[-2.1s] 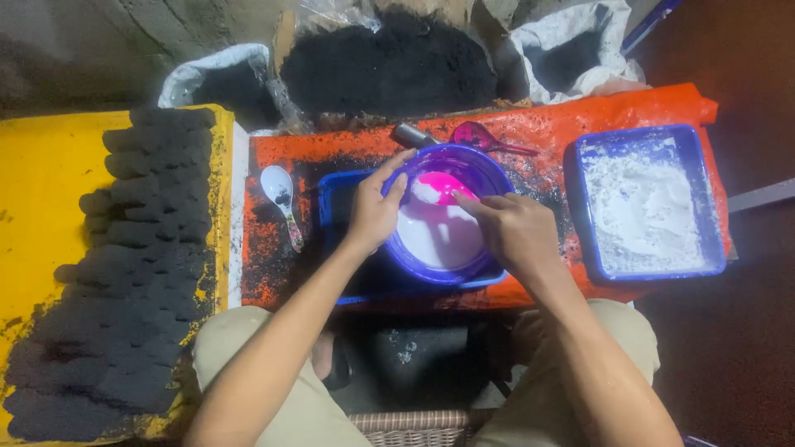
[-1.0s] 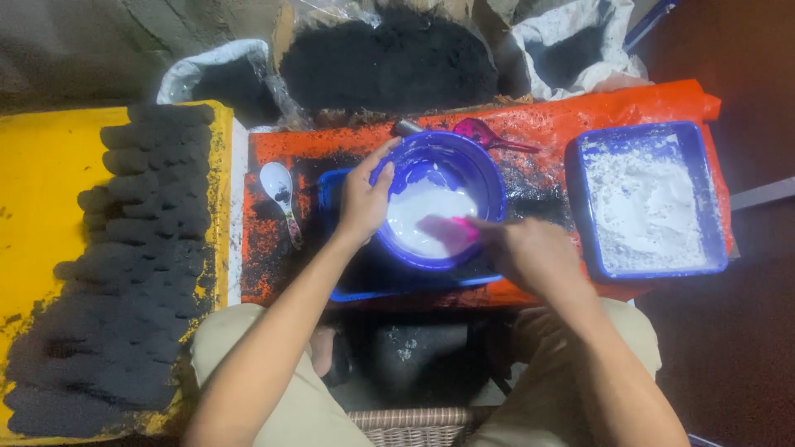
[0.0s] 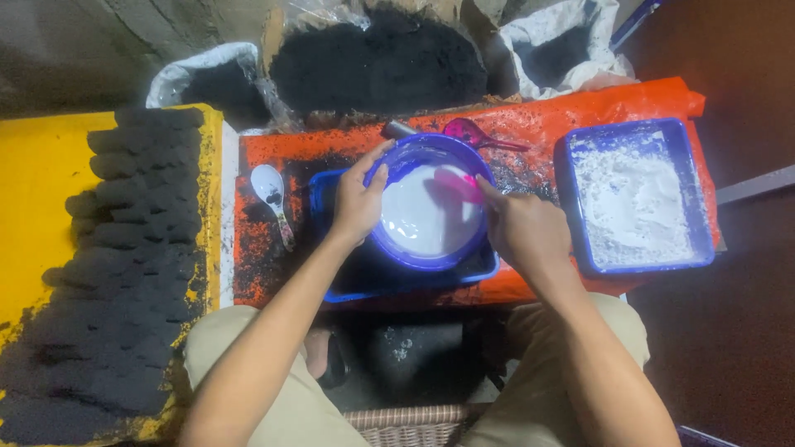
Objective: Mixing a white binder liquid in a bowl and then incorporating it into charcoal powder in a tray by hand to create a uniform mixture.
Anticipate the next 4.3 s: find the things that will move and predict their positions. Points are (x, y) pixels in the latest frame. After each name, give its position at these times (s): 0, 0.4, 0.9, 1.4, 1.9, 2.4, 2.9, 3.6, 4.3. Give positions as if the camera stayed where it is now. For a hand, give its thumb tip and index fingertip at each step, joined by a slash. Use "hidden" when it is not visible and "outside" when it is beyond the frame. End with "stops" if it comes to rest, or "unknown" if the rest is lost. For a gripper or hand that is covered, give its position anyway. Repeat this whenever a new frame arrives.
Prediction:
bright pink plastic scoop: (462, 186) (422, 226) (448, 188) (455, 185) (446, 225) (429, 228) (445, 200) (457, 181) (429, 222)
left hand: (383, 169)/(391, 143) (378, 165)/(385, 139) (370, 161)/(376, 134) (374, 164)/(382, 137) (379, 170)/(385, 145) (385, 172)/(393, 148) (384, 170)/(390, 145) (382, 167)/(388, 143) (374, 173)/(378, 148)
right hand: (497, 212)/(477, 185) (456, 237)/(435, 223) (486, 210)/(464, 190) (494, 201)/(473, 189) (470, 240)/(472, 248) (459, 239)/(453, 236) (473, 219)/(465, 207) (496, 190)/(476, 175) (457, 226)/(463, 240)

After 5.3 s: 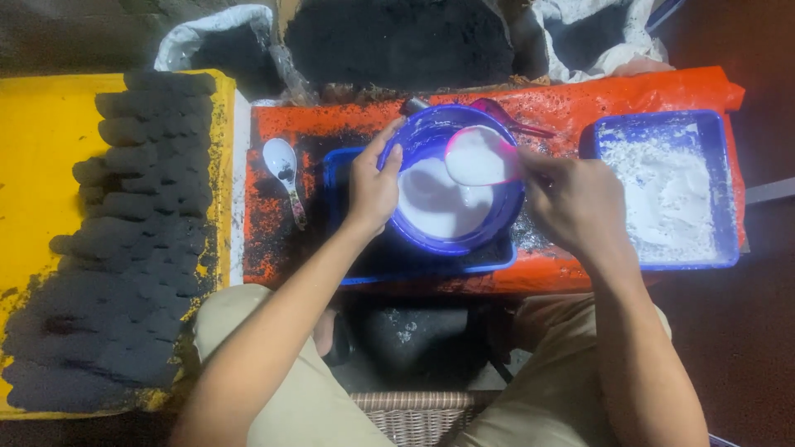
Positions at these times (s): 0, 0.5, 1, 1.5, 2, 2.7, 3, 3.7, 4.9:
round purple-blue bowl: (450, 180) (451, 181) (446, 175) (439, 152) (462, 151) (572, 165) (569, 175) (563, 174) (424, 144)
bright pink plastic scoop: (487, 156) (486, 153) (470, 159) (489, 140) (512, 140) (620, 163) (614, 172) (607, 169) (467, 140)
left hand: (398, 147)/(402, 120) (398, 150)/(402, 121) (393, 145)/(395, 116) (385, 122)/(384, 97) (412, 119)/(413, 92) (475, 155)/(474, 145) (439, 159)/(441, 149) (388, 171)/(386, 162) (380, 123)/(372, 146)
right hand: (528, 181)/(510, 170) (542, 176)/(516, 153) (519, 177)/(491, 160) (499, 162)/(519, 120) (523, 172)/(512, 159) (627, 194)/(636, 182) (619, 203)/(627, 192) (615, 199)/(621, 188) (475, 162)/(489, 138)

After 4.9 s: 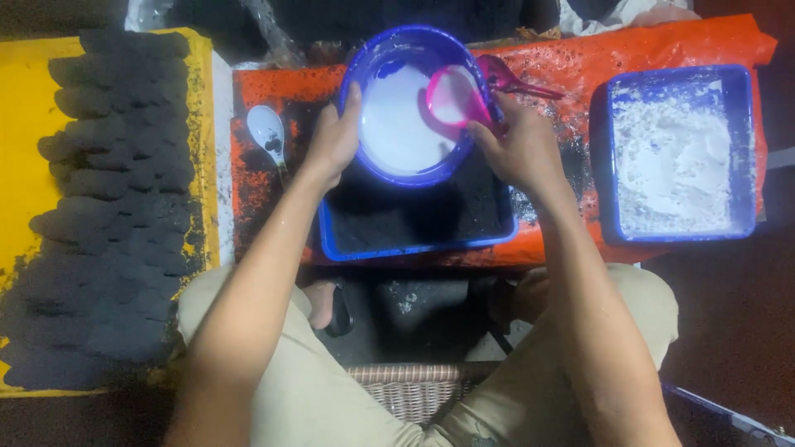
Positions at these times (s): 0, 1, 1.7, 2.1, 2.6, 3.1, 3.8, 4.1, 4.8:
round purple-blue bowl: (414, 107) (421, 115) (390, 94) (366, 79) (336, 57) (334, 49) (338, 49) (340, 52) (382, 82)
bright pink plastic scoop: (462, 102) (419, 152) (444, 124) (446, 125) (444, 144) (442, 146) (439, 148) (432, 150) (450, 100)
left hand: (360, 83)/(356, 110) (371, 85)/(378, 112) (332, 72)/(340, 104) (302, 67)/(311, 101) (267, 57)/(280, 92) (261, 46)/(280, 85) (263, 54)/(269, 86) (269, 54)/(271, 84) (322, 65)/(326, 99)
right hand: (471, 126)/(487, 98) (446, 149)/(439, 146) (472, 128)/(470, 122) (469, 130)/(471, 126) (471, 147)/(467, 144) (473, 151)/(467, 144) (473, 148)/(468, 137) (459, 151)/(457, 144) (483, 110)/(483, 101)

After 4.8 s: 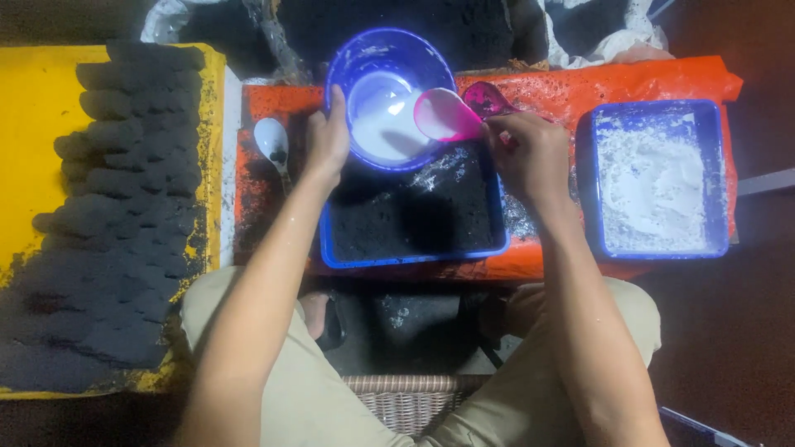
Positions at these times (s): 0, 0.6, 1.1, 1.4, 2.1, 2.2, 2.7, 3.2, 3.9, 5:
round purple-blue bowl: (391, 99) (413, 113) (392, 103) (363, 85) (356, 78) (360, 81) (416, 114) (485, 163) (557, 180) (564, 180)
bright pink plastic scoop: (452, 118) (431, 149) (434, 142) (440, 151) (438, 149) (438, 148) (459, 127) (498, 177) (573, 195) (561, 194)
left hand: (340, 81)/(338, 113) (361, 91)/(365, 121) (336, 92)/(334, 122) (305, 86)/(312, 113) (297, 81)/(306, 112) (302, 87)/(311, 114) (364, 103)/(358, 130) (465, 151)/(447, 168) (515, 211)/(504, 190) (377, 227)/(351, 216)
right hand: (482, 128)/(482, 120) (459, 155)/(453, 156) (464, 144)/(463, 142) (469, 155)/(466, 150) (465, 158)/(463, 150) (467, 158)/(468, 149) (486, 136)/(501, 125) (537, 181)/(545, 187) (600, 213)/(605, 213) (475, 236)/(500, 209)

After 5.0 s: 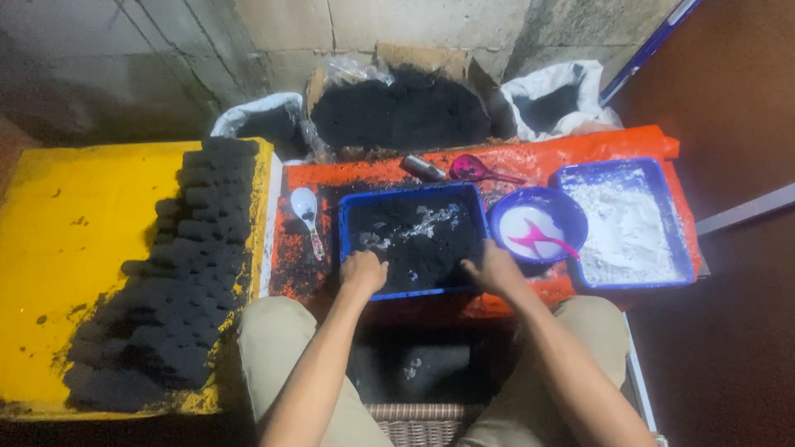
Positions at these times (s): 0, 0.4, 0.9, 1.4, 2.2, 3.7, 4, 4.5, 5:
left hand: (387, 264)/(366, 258) (404, 281)/(363, 258) (397, 248)/(360, 231) (393, 234)/(364, 217) (401, 239)/(390, 215) (396, 225)/(405, 211) (407, 221)/(405, 218) (395, 224)/(402, 211) (400, 214)/(397, 215)
right hand: (465, 266)/(484, 245) (425, 277)/(461, 241) (439, 226)/(463, 205) (439, 209)/(458, 197) (404, 257)/(400, 224) (434, 226)/(427, 218) (424, 218)/(426, 213) (430, 225)/(418, 211) (416, 223)/(415, 215)

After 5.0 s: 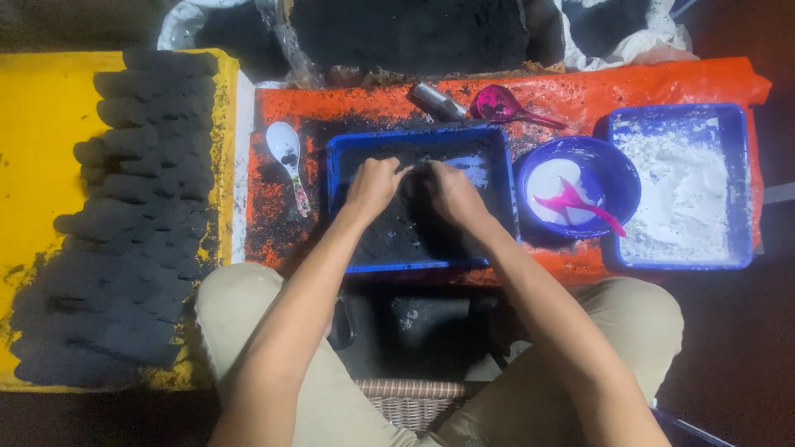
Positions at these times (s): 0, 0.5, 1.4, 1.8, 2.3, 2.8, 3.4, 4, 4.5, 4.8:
left hand: (406, 173)/(402, 172) (407, 201)/(390, 159) (406, 185)/(387, 156) (421, 180)/(418, 162) (419, 177)/(409, 190) (411, 182)/(421, 164) (420, 177)/(427, 151) (414, 157)/(413, 162) (403, 178)/(418, 145) (409, 178)/(420, 153)
right hand: (425, 183)/(426, 172) (420, 210)/(416, 196) (444, 166)/(456, 144) (406, 222)/(412, 170) (444, 198)/(444, 188) (454, 184)/(455, 163) (451, 180)/(447, 151) (451, 152)/(455, 151) (458, 177)/(450, 142) (451, 168)/(446, 148)

